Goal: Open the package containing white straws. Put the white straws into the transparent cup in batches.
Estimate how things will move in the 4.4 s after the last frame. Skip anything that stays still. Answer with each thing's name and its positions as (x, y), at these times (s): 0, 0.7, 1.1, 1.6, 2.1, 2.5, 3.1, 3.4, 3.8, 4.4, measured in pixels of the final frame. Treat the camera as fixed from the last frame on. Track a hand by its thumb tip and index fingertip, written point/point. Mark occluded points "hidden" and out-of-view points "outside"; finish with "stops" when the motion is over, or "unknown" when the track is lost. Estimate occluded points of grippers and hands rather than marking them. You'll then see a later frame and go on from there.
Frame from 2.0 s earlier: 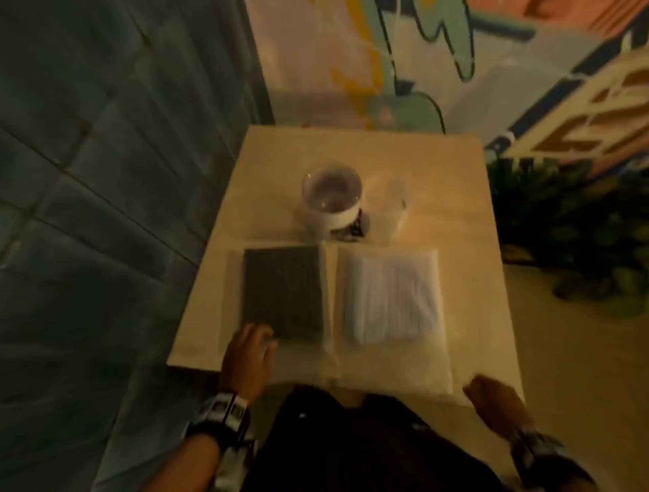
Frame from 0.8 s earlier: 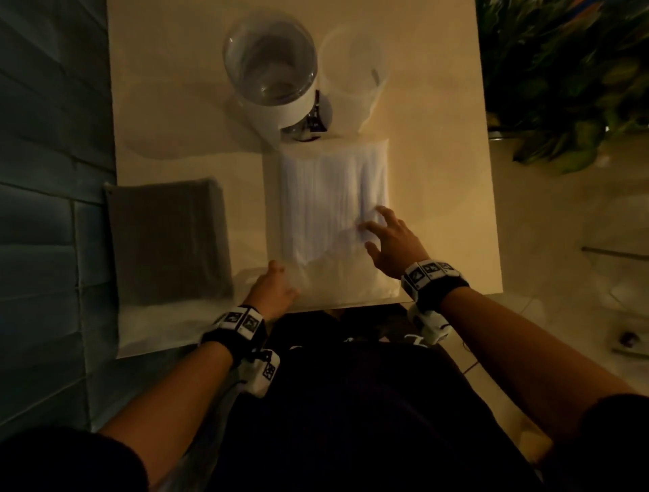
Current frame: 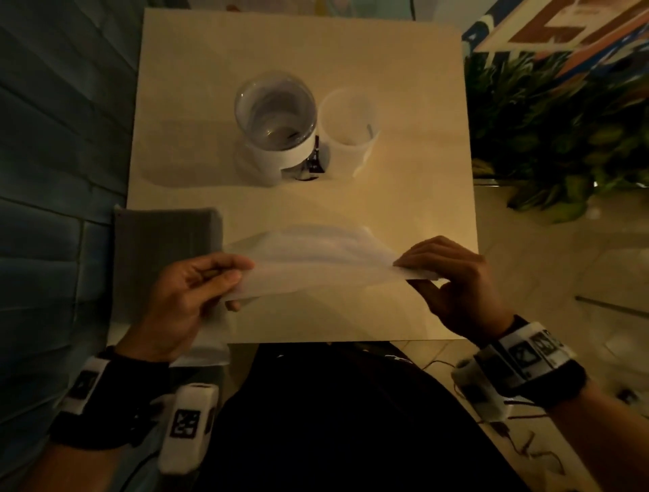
package of white straws: (319, 262) (268, 248) (334, 246) (251, 267) (343, 251) (348, 245) (360, 248) (364, 246) (337, 216) (313, 227)
left hand: (240, 280)/(250, 263) (381, 218)/(378, 214) (325, 219)/(317, 228) (345, 246)/(342, 249) (258, 282)/(252, 291) (323, 252)/(316, 262) (343, 242)/(354, 250) (348, 247)/(358, 252) (277, 235)/(272, 251) (311, 265)/(292, 215)
right hand: (403, 271)/(398, 265) (378, 224)/(370, 223) (410, 208)/(398, 209) (352, 251)/(349, 252) (430, 205)/(420, 207) (427, 186)/(430, 176) (357, 249)/(351, 243) (356, 256)/(355, 248) (408, 206)/(402, 209) (362, 229)/(381, 226)

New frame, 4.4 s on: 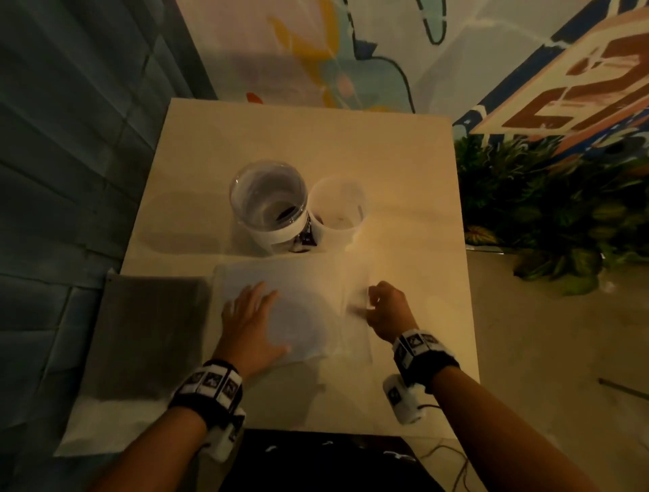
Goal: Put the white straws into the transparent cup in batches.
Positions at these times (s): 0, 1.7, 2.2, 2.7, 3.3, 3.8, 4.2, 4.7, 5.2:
package of white straws: (294, 309) (294, 298) (305, 299) (299, 302) (299, 304) (306, 300) (304, 295) stops
bunch of white straws: hidden hidden hidden hidden (389, 281) (365, 279) (342, 277) (308, 274) (289, 271)
left hand: (292, 345)/(277, 290) (308, 333)/(290, 281) (308, 335)/(289, 283) (310, 337)/(291, 284) (309, 340)/(290, 290) (311, 335)/(286, 287) unknown

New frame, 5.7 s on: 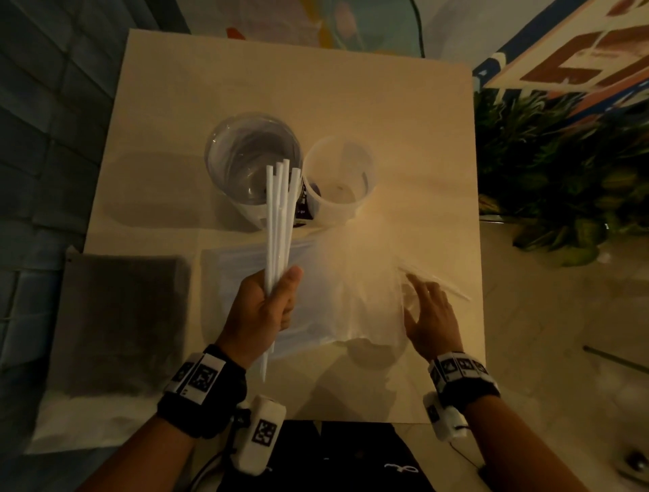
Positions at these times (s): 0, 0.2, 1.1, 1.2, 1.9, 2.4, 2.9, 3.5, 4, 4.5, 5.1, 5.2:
frosted transparent plastic cup: (338, 180) (338, 180) (338, 180) (338, 180) (338, 180) (338, 180) (338, 180) (338, 180) (337, 175) (363, 143) (365, 187) (365, 187)
bunch of white straws: (277, 259) (280, 261) (276, 262) (289, 262) (294, 256) (168, 202) (239, 227) (330, 260) (422, 131) (431, 92) (385, 142) (374, 165)
single white straw: (431, 281) (431, 281) (443, 262) (379, 269) (311, 225) hidden hidden hidden hidden hidden hidden hidden
left hand: (297, 273)/(283, 300) (302, 275)/(286, 302) (297, 272)/(285, 300) (312, 280)/(306, 296) (312, 276)/(294, 304) (229, 201)/(236, 246) (290, 261)/(285, 282) (284, 246)/(328, 249) (321, 221)/(317, 216) (359, 184)/(358, 148) (363, 219)/(359, 221) (364, 218)/(359, 220)
right hand: (398, 308)/(409, 277) (400, 273)/(418, 242) (445, 230)/(451, 224) (393, 220)/(399, 207) (333, 136)/(317, 136) (342, 199)/(310, 207) (291, 230)/(263, 238) (278, 234)/(301, 256) (409, 73)/(411, 115) (427, 29)/(429, 63) (371, 106)/(375, 126) (369, 120)/(375, 131)

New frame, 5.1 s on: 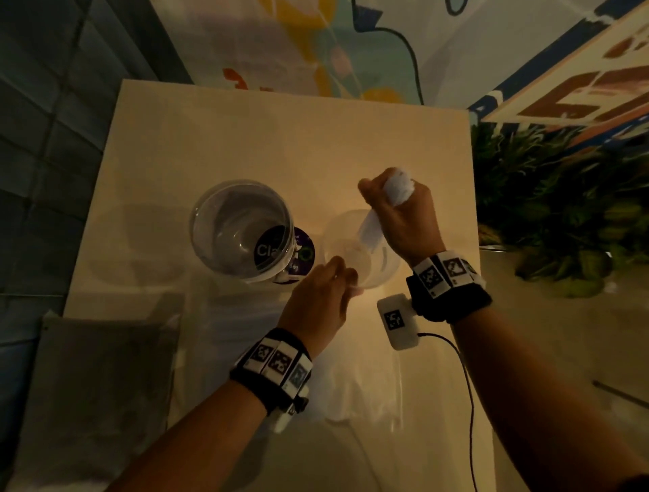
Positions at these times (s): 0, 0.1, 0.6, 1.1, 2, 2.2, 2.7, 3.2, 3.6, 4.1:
package of white straws: (319, 365) (319, 365) (319, 365) (281, 376) (282, 375) (283, 375) (284, 373) (288, 372) (296, 382) (312, 407)
bunch of white straws: (380, 215) (369, 236) (365, 249) stops
bunch of white straws: hidden hidden hidden hidden hidden hidden (366, 346) (403, 347) (532, 352) (338, 376)
left hand: (357, 292)/(354, 291) (359, 290)/(354, 289) (330, 319)/(330, 285) (277, 417)/(261, 342) (279, 418)/(257, 344) (280, 418)/(258, 345) (279, 418)/(257, 343) (278, 419)/(259, 344) (288, 422)/(265, 345) (277, 358)/(319, 362)
right hand: (365, 181)/(370, 200) (362, 193)/(370, 201) (438, 276)/(436, 278) (327, 360)/(325, 340) (348, 354)/(344, 362) (336, 342)/(334, 348) (365, 330)/(365, 346) (412, 312)/(419, 332) (538, 300)/(528, 345) (280, 427)/(304, 431)

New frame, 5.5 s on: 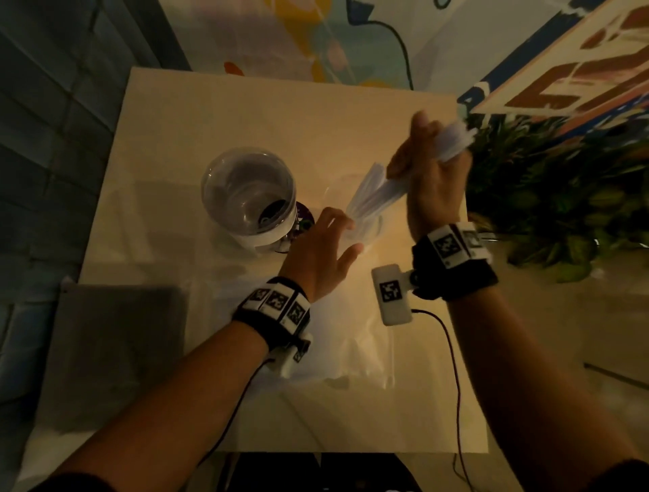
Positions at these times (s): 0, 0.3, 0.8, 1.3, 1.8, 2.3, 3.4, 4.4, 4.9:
package of white straws: (319, 335) (319, 335) (319, 335) (287, 328) (285, 335) (285, 335) (284, 336) (266, 338) (266, 338)
bunch of white straws: (411, 174) (383, 201) (373, 204) stops
bunch of white straws: hidden hidden hidden hidden hidden hidden (374, 311) (435, 274) (372, 233)
left hand: (361, 244)/(351, 230) (361, 245)/(353, 238) (347, 255)/(343, 229) (283, 378)/(261, 297) (281, 376)/(265, 302) (279, 376)/(266, 302) (280, 374)/(266, 302) (410, 316)/(398, 280) (412, 253)/(394, 274)
right hand: (418, 117)/(404, 150) (376, 165)/(381, 143) (421, 211)/(433, 201) (344, 327)/(336, 304) (337, 310)/(339, 302) (335, 293)/(338, 285) (423, 263)/(407, 288) (445, 214)/(429, 247) (460, 195)/(441, 182)

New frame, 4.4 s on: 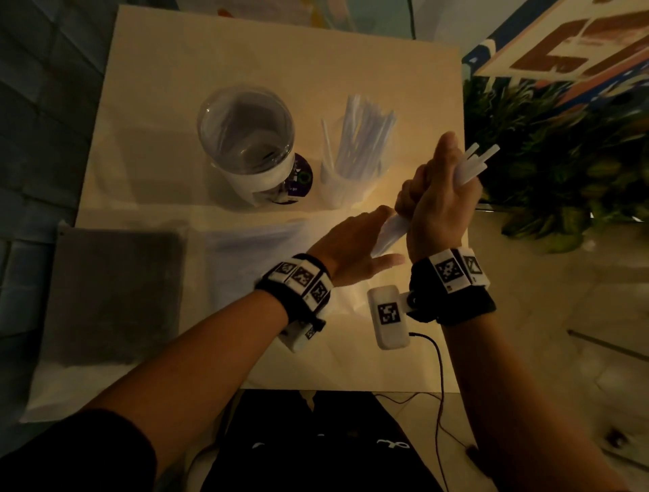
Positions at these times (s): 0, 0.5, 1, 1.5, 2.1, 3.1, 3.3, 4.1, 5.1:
bunch of white straws: (431, 201) (371, 157) (233, 206) (236, 226) (267, 220) (188, 218) (222, 208) (338, 222) (314, 257)
single white straw: hidden hidden hidden (382, 237) (301, 260) hidden hidden hidden hidden
left hand: (405, 253)/(395, 222) (409, 176)/(391, 202) (272, 208)/(256, 249) (266, 227)/(250, 267) (297, 227)/(305, 258) (264, 214)/(258, 248) (274, 223)/(274, 256) (256, 241)/(319, 258) (309, 271)/(308, 282)
right hand: (444, 140)/(427, 173) (461, 91)/(442, 91) (376, 251)/(378, 237) (393, 232)/(392, 232) (305, 204)/(307, 203) (302, 222)/(263, 259) (285, 217)/(266, 233) (281, 208)/(293, 242) (267, 215)/(291, 261)

